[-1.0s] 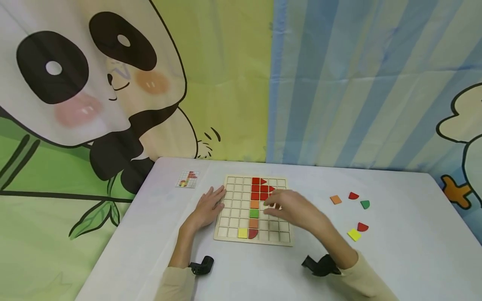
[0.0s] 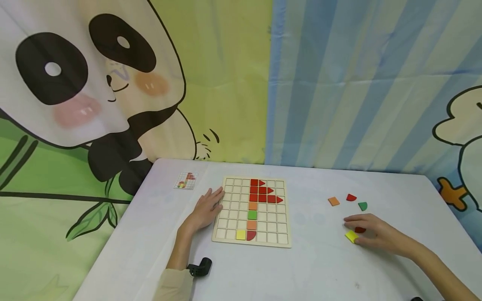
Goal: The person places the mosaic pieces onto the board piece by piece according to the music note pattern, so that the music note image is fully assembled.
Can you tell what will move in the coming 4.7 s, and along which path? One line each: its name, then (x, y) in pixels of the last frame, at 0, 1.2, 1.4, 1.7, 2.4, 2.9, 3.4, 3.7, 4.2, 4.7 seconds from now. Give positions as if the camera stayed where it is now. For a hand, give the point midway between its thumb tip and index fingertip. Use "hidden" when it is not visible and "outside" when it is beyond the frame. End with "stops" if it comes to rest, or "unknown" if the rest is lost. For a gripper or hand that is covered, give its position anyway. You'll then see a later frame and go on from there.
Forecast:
yellow square tile: (352, 237) (296, 222) (276, 221) (248, 222) (241, 224) stops
right hand: (348, 235) (295, 225) (276, 223) (248, 224) (240, 226) (240, 225) (248, 227) (282, 223) (339, 198) (351, 198)

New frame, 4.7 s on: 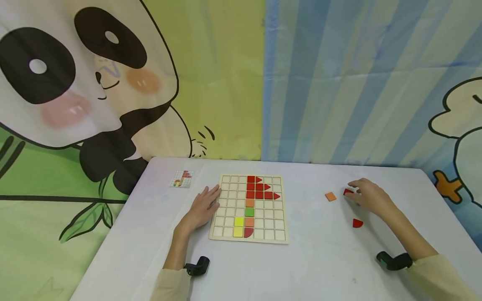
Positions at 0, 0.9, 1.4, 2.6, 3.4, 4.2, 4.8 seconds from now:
red quarter-circle tile: (348, 192) (349, 190) (330, 182) (244, 201) (239, 212) stops
right hand: (347, 194) (345, 194) (326, 184) (239, 200) (234, 215) (240, 212) (298, 224)

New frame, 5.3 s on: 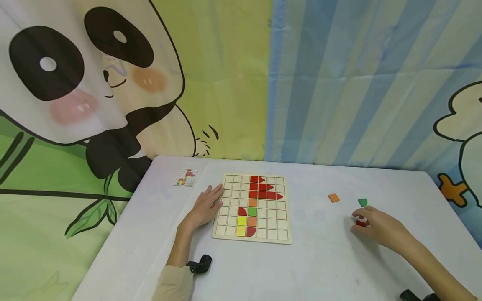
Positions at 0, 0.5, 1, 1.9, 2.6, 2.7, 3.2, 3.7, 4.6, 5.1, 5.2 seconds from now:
red quarter-circle tile: (361, 223) (360, 223) (325, 218) (264, 209) (233, 211) stops
right hand: (351, 226) (354, 228) (353, 230) (263, 211) (230, 213) (231, 213) (230, 220) (235, 218) (320, 205) (333, 196) (333, 197)

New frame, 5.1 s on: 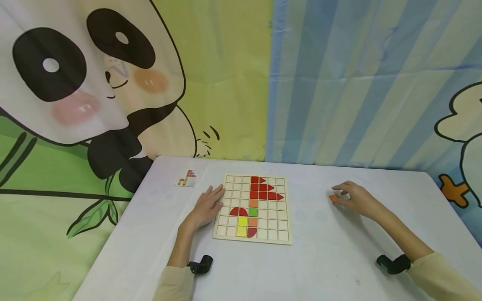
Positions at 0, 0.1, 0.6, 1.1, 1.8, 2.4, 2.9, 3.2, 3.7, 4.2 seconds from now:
orange square tile: (334, 197) (334, 197) (334, 198) (334, 198) (288, 199) (232, 219) stops
right hand: (334, 197) (333, 197) (332, 200) (333, 200) (286, 203) (229, 226) (229, 225) (228, 225) (228, 225) (232, 222)

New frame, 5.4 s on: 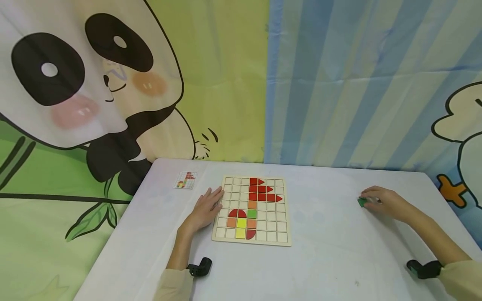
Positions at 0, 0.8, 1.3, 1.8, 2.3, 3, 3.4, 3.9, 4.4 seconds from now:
green quarter-circle tile: (362, 201) (314, 213) (262, 223) (230, 232) stops
right hand: (361, 203) (312, 218) (257, 227) (225, 232) (226, 235) (233, 238) (256, 217) (311, 173) (316, 174)

